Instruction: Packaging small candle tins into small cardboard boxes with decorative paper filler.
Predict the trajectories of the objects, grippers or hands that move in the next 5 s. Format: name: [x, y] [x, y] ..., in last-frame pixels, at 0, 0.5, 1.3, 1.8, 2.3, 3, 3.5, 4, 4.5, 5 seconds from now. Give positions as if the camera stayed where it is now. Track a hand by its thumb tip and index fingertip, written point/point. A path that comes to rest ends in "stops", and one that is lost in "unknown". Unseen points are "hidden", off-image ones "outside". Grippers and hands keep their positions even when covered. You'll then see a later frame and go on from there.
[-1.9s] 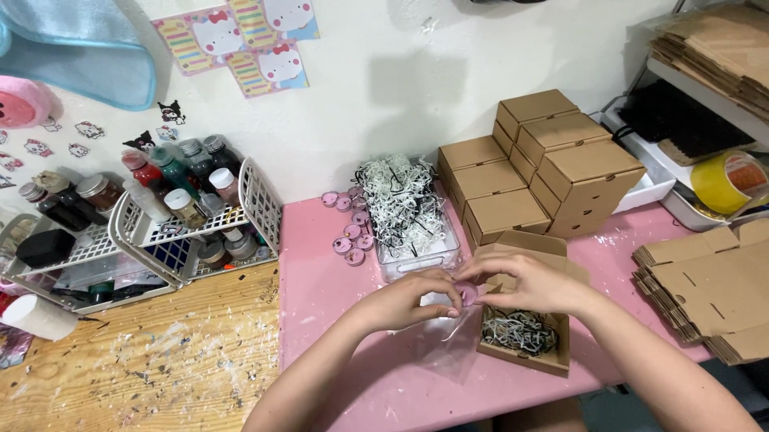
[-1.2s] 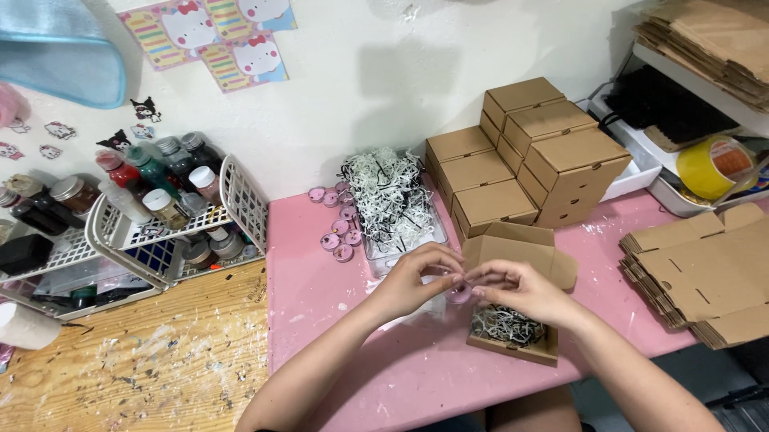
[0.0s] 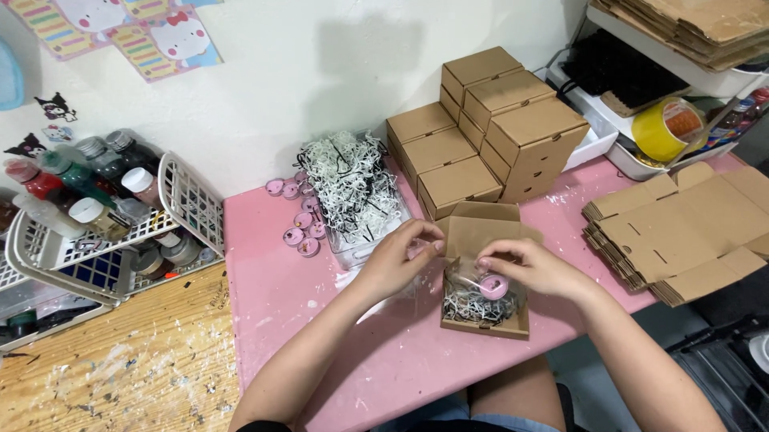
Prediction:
pink candle tin: [493, 287] [494, 299] [478, 285] [438, 249] [425, 242] [425, 248] hidden hidden hidden hidden
small clear plastic bag: [478, 282] [485, 296] [468, 283] [429, 249] [415, 241] [414, 252] hidden hidden hidden hidden
cardboard box with paper filler: [485, 295] [491, 295] [475, 279] [436, 242] [428, 234] [429, 241] [420, 244] [415, 244] stops
left hand: [440, 249]/[439, 238] [472, 337]/[469, 270] [454, 327]/[438, 257] [427, 284]/[389, 219] [417, 270]/[366, 208] [413, 275]/[378, 219] [380, 257]/[378, 215] [387, 252]/[376, 222] [388, 249]/[375, 225] [393, 254]/[380, 229]
right hand: [486, 263]/[477, 261] [495, 284]/[494, 261] [521, 259]/[515, 255] [465, 207]/[480, 176] [480, 211]/[454, 192] [491, 224]/[449, 208] [453, 254]/[434, 226] [443, 243]/[428, 224] [435, 251]/[425, 236] [427, 269]/[415, 234]

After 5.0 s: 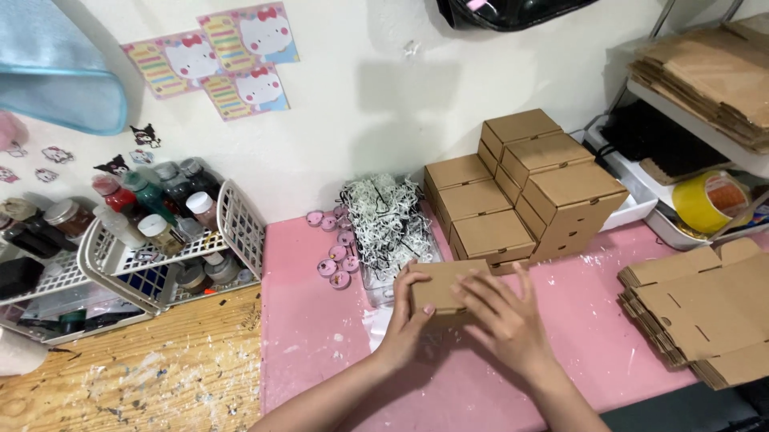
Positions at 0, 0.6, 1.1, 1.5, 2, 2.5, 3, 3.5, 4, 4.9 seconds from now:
cardboard box with paper filler: [448, 292] [459, 173] [454, 164] stops
clear tray of shredded paper: [392, 235] [406, 233] [409, 231] [406, 230] [412, 234] stops
closed small cardboard box: [576, 191] [576, 191] [576, 191] [576, 191] [588, 205] [570, 192] [584, 191] stops
foldable cardboard box blank: [709, 304] [709, 304] [709, 304] [709, 304] [709, 304] [709, 304] [709, 304] [709, 304] [739, 306] [725, 291]
left hand: [431, 305]/[421, 278] [422, 295]/[429, 278] [423, 288]/[436, 267] [425, 287]/[434, 264] [450, 286]/[441, 254] [545, 250]/[529, 212] [547, 259]/[532, 223] [532, 305]/[525, 264] [522, 301]/[513, 268] [567, 352]/[580, 330]
right hand: [463, 324]/[456, 288] [474, 188]/[470, 164] [460, 181]/[462, 154] [517, 233]/[525, 211] [575, 238]/[619, 221] [536, 226]/[558, 208] [596, 255]/[618, 231] [635, 310]/[639, 306] [654, 308]/[658, 299] [687, 299]/[692, 298]

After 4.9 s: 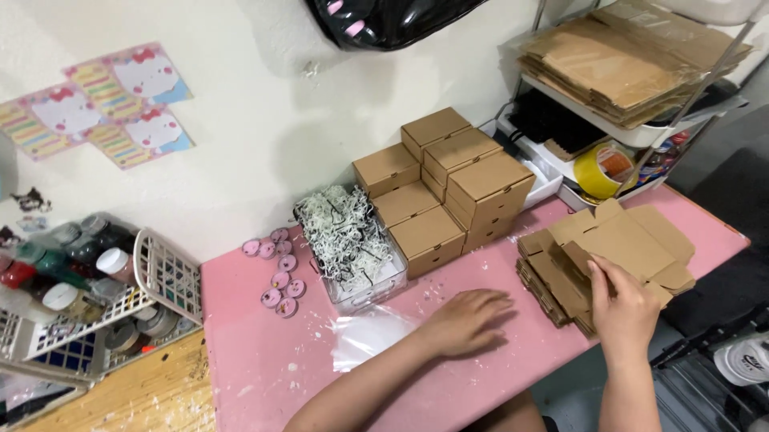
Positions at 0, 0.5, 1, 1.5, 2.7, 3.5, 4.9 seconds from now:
closed small cardboard box: [490, 181] [490, 181] [490, 181] [490, 181] [401, 194] stops
closed small cardboard box: [460, 152] [460, 152] [460, 152] [460, 152] [460, 152] [461, 154] [373, 149]
foldable cardboard box blank: [619, 252] [607, 253] [498, 289] [474, 320] [481, 320] [476, 323] [459, 337]
left hand: [503, 333]/[512, 309] [560, 309]/[580, 293] [439, 309]/[452, 288] [426, 325]/[439, 305] [425, 333]/[438, 311] [420, 331]/[433, 309] [412, 274]/[404, 254]
right hand: [592, 265]/[596, 262] [572, 256]/[572, 245] [463, 370]/[459, 355] [479, 307]/[488, 263] [380, 206]/[407, 179] [444, 178]/[483, 135] [452, 219]/[486, 161]

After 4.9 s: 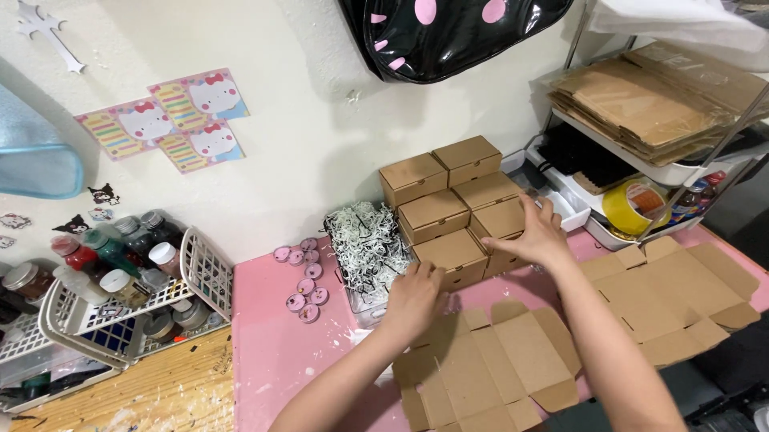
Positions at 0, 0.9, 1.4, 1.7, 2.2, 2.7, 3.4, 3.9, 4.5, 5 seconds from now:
closed small cardboard box: [506, 223] [442, 201] stops
closed small cardboard box: [507, 245] [507, 245] [515, 238] [530, 238] [497, 179] stops
closed small cardboard box: [451, 256] [451, 256] [451, 256] [451, 256] [451, 256] [453, 257] [443, 188] [405, 163] [412, 163] [413, 157]
left hand: [443, 301]/[436, 279] [431, 234]/[429, 204] [477, 285]/[476, 254] [469, 282]/[469, 245] [435, 236]/[436, 198] [444, 280]/[422, 272] [422, 229]/[415, 208] [385, 189]/[384, 174] [405, 193]/[375, 166] [410, 186]/[398, 159]
right hand: [486, 248]/[524, 193] [485, 210]/[500, 187] [495, 271]/[525, 242] [516, 267]/[547, 240] [483, 203]/[502, 177] [479, 266]/[489, 258] [485, 194]/[485, 183] [433, 155]/[438, 154] [517, 258]/[527, 236] [488, 275]/[515, 245]

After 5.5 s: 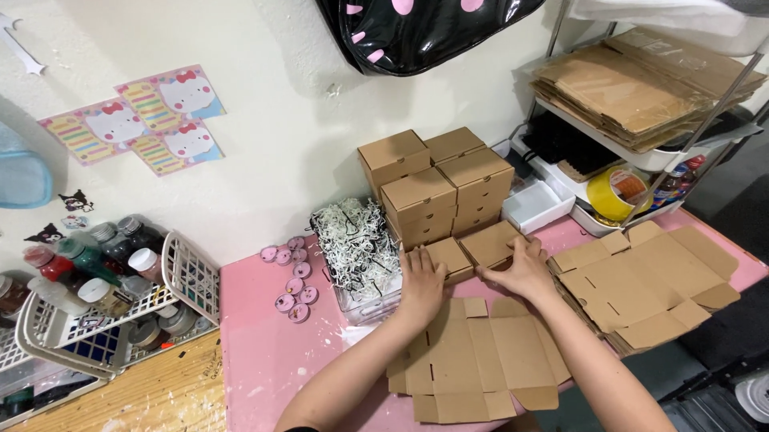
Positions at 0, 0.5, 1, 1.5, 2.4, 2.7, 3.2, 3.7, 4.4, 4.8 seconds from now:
closed small cardboard box: [493, 245] [490, 175] [449, 133] [443, 131] [450, 132] stops
closed small cardboard box: [443, 260] [450, 273] [424, 202] [414, 174] stops
foldable cardboard box blank: [475, 358] [475, 358] [475, 358] [475, 358] [475, 358] [475, 358] [478, 370] [478, 312] [478, 299] [477, 300]
left hand: [447, 287]/[435, 263] [453, 304]/[442, 256] [438, 245]/[420, 195] [424, 201]/[409, 168] [415, 196]/[375, 183] [414, 200]/[362, 191] [408, 289]/[409, 279] [414, 277]/[408, 265] [426, 328]/[423, 320] [436, 344]/[436, 310]
right hand: [477, 275]/[513, 242] [492, 206]/[529, 166] [442, 140]/[466, 123] [457, 135]/[472, 116] [481, 177]/[510, 156] [483, 172]/[520, 150] [472, 324]/[472, 307] [466, 265]/[468, 254] [529, 266]/[531, 248] [511, 293]/[512, 264]

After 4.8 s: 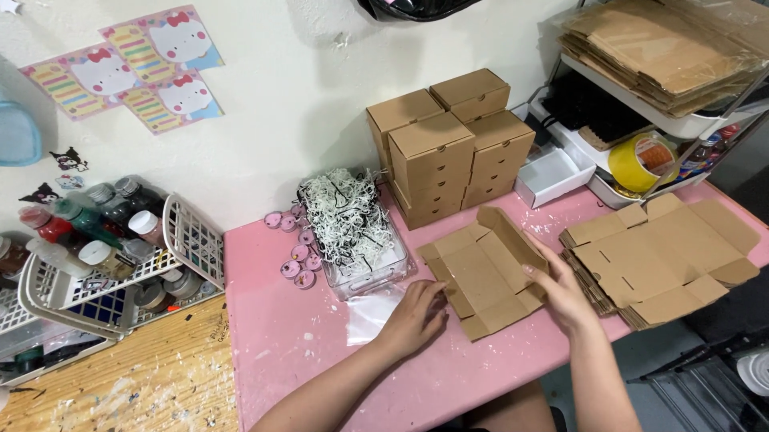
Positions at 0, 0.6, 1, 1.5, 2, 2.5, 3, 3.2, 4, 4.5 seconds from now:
foldable cardboard box blank: [487, 274] [498, 293] [484, 310] [451, 279] [472, 293] [464, 292] [465, 295] [464, 295] [470, 291] [470, 277]
left hand: [443, 317]/[444, 283] [417, 312]/[401, 255] [442, 355]/[437, 304] [403, 297]/[390, 283] [450, 326]/[435, 295] [432, 301]/[419, 259] [446, 330]/[437, 262] [440, 333]/[438, 272] [438, 351]/[444, 277] [446, 303]/[428, 259]
right hand: [521, 268]/[524, 238] [542, 275]/[554, 260] [511, 278]/[514, 255] [520, 345]/[512, 264] [509, 328]/[530, 258] [497, 330]/[506, 266] [494, 329]/[502, 266] [493, 333]/[497, 274] [495, 324]/[504, 266] [494, 313]/[504, 264]

